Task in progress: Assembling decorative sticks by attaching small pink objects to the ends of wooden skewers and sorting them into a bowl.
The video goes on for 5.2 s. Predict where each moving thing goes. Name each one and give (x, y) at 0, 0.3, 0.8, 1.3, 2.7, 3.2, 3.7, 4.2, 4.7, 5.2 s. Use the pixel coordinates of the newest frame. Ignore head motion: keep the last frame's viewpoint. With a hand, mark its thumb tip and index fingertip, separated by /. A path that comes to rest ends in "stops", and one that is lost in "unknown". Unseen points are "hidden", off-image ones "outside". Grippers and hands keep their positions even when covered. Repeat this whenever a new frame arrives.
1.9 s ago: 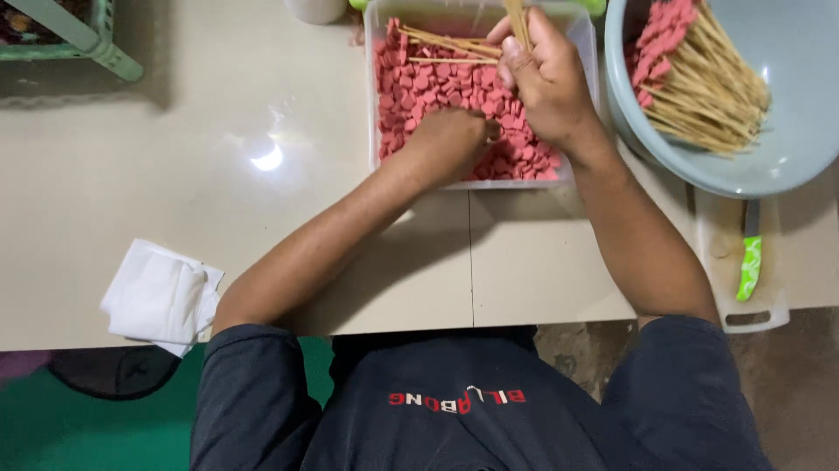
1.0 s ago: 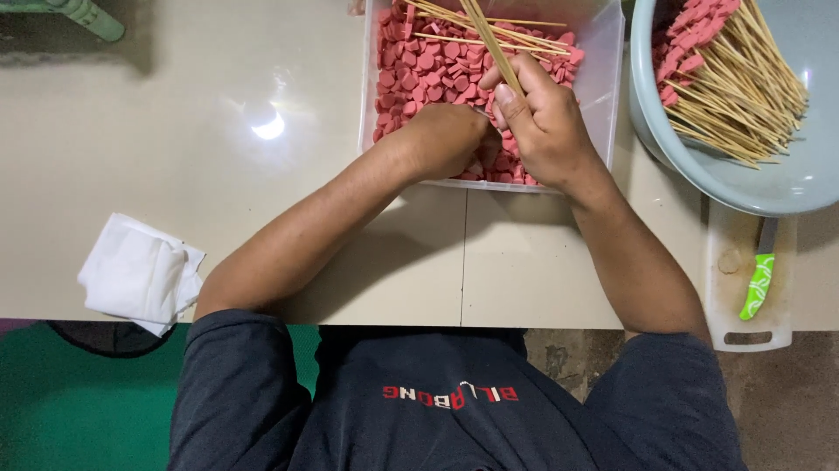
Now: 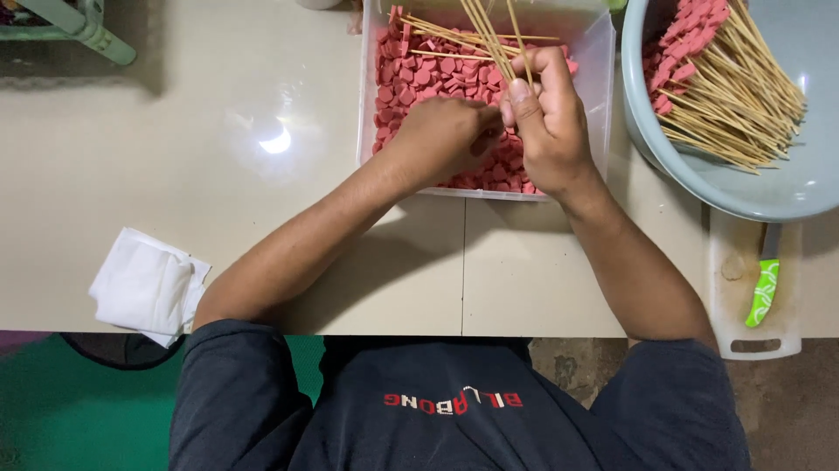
small bunch of wooden skewers: (502, 50) (517, 45) (510, 40) (505, 41) (510, 41) (515, 42) (515, 40) (516, 40) (521, 40) (503, 47)
small pink piece: hidden (473, 29) outside outside outside outside outside outside outside (448, 10)
left hand: (482, 135)/(481, 135) (477, 42)/(483, 16) (453, 15)/outside (451, 11)/outside (458, 19)/outside (460, 24)/outside (448, 59)/outside (451, 62)/outside (470, 70)/(456, 8) (514, 182)/(498, 177)
right hand: (516, 85)/(511, 69) (522, 81)/(525, 63) (519, 88)/(524, 70) (518, 93)/(523, 72) (520, 88)/(525, 70) (519, 86)/(527, 69) (519, 84)/(527, 66) (520, 85)/(528, 67) (519, 83)/(529, 66) (511, 85)/(512, 66)

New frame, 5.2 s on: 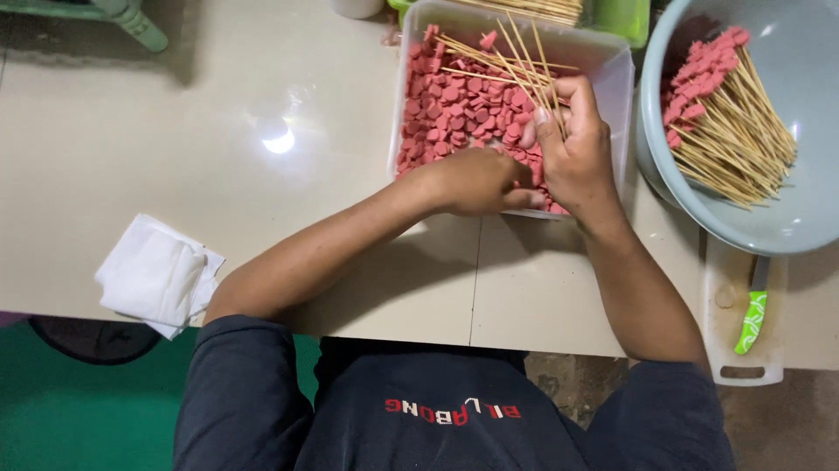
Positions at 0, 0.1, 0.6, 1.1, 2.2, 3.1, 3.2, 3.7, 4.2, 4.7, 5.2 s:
small bunch of wooden skewers: (536, 79) (534, 76) (485, 54) (483, 34) (513, 82) (518, 91) (522, 88) (560, 68) (551, 78) stops
small pink piece: hidden hidden hidden hidden hidden hidden hidden (504, 68) (487, 20) (491, 24) (494, 26)
clear plastic tub of pink pieces: (510, 113) (508, 113) (503, 114) (500, 113) (509, 132) (519, 136) stops
left hand: (534, 204)/(516, 199) (536, 220)/(524, 207) (521, 221)/(521, 209) (513, 221)/(514, 207) (492, 196)/(506, 197) (484, 196)/(500, 196) (489, 192)/(501, 191) (509, 82)/(516, 63) (488, 34)/(492, 17) (491, 41)/(495, 20) (493, 43)/(497, 23)
right hand: (540, 113)/(543, 96) (539, 113)/(536, 97) (506, 64)/(499, 48) (509, 54)/(509, 49) (528, 121)/(519, 112) (540, 119)/(531, 107) (543, 118)/(534, 101) (562, 103)/(554, 84) (555, 111)/(549, 92) stops

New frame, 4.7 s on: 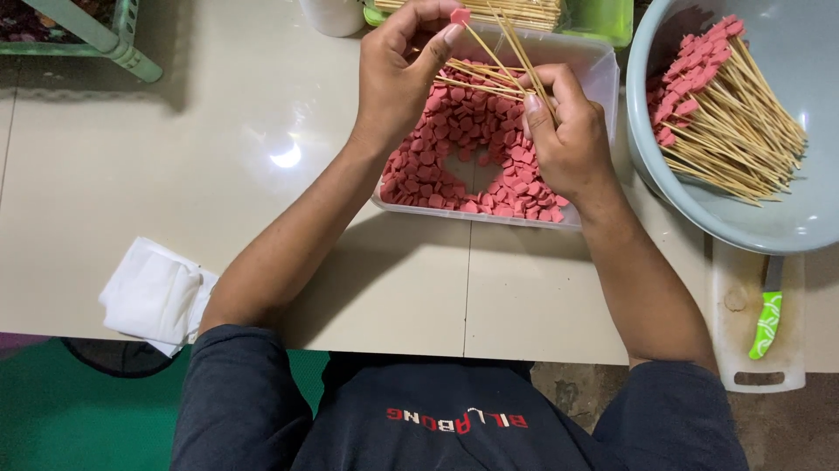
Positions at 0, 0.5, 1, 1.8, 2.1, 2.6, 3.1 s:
small pink piece: (460, 16) (463, 18) (466, 18) (479, 11) (479, 13) (484, 11) (488, 14)
left hand: (461, 33)/(464, 12) (463, 35)/(465, 14) (461, 35)/(467, 10) (462, 55)/(478, 3) (464, 53)/(476, 1) (463, 73)/outside (463, 80)/(489, 4)

